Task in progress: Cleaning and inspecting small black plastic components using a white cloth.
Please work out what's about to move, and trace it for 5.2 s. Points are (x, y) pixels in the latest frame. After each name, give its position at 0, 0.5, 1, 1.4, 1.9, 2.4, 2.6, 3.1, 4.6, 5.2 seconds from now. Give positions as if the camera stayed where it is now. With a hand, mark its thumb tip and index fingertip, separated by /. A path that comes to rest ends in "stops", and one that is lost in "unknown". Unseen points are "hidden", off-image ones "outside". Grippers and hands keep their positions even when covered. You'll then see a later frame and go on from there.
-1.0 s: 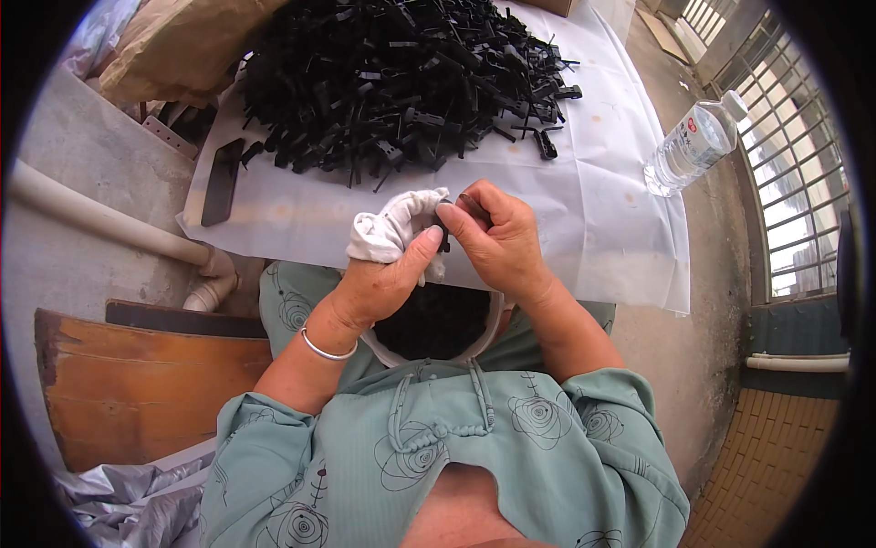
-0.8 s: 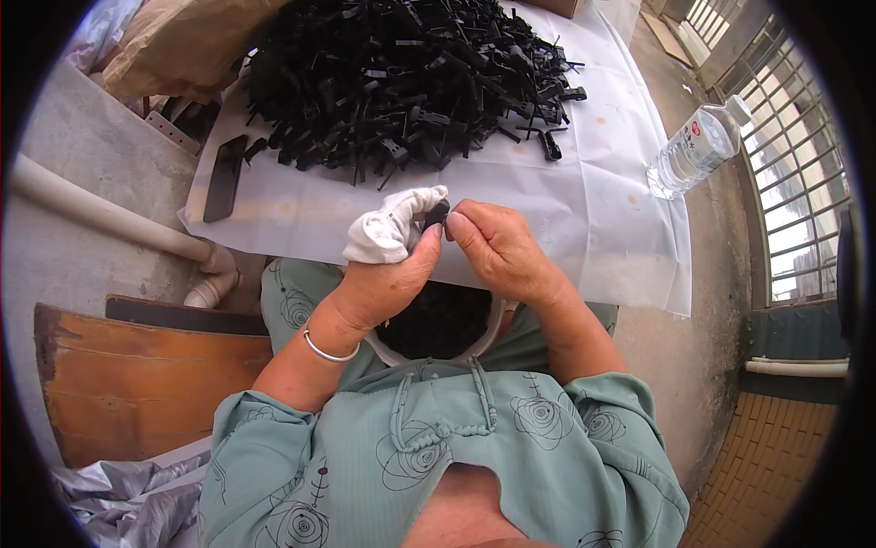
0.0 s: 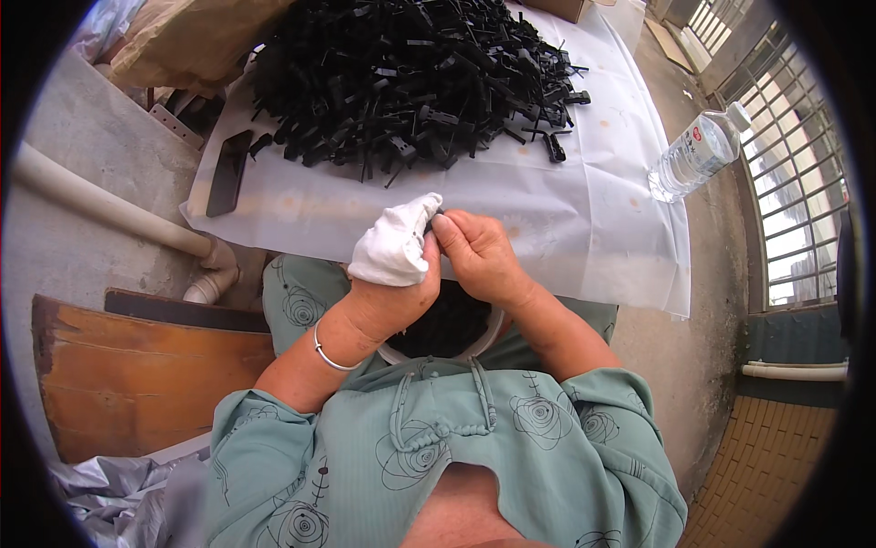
small black plastic component: (431, 223) (408, 199) (431, 218) (434, 254) hidden hidden hidden hidden hidden hidden
small black plastic component: (554, 147) (554, 147) (554, 147) (554, 147) (469, 222) (402, 248) (384, 262) (374, 272) hidden hidden
thin metal trimming tool: (467, 219) (461, 225) (491, 197) (513, 177) (485, 208) (445, 252) hidden hidden (464, 147) hidden
left hand: (427, 232)/(429, 199) (421, 211)/(421, 180) (438, 233)/(447, 207) (435, 265)/(446, 227) (446, 237)/(466, 203) (410, 252)/(414, 221) (404, 271)/(406, 235) (395, 269)/(382, 230) (413, 263)/(419, 224) (422, 218)/(421, 192)
right hand: (433, 219)/(430, 238) (453, 232)/(454, 224) (445, 226)/(451, 238) (505, 177)/(521, 181) (483, 235)/(491, 215) (413, 256)/(428, 252) (411, 247)/(426, 259) (396, 254)/(409, 273) (436, 154)/(450, 155) (446, 210)/(458, 208)

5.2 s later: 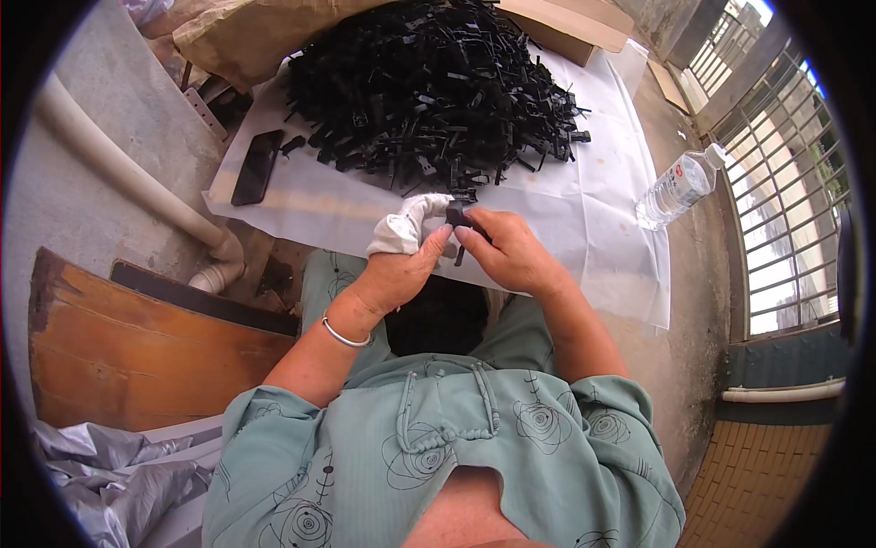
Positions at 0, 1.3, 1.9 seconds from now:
small black plastic component: (458, 218) (439, 237) (436, 246)
left hand: (447, 227)/(446, 205) (436, 251)/(436, 226) (435, 257)/(436, 228)
right hand: (466, 223)/(475, 223) (448, 238)/(448, 259) (442, 246)/(442, 271)

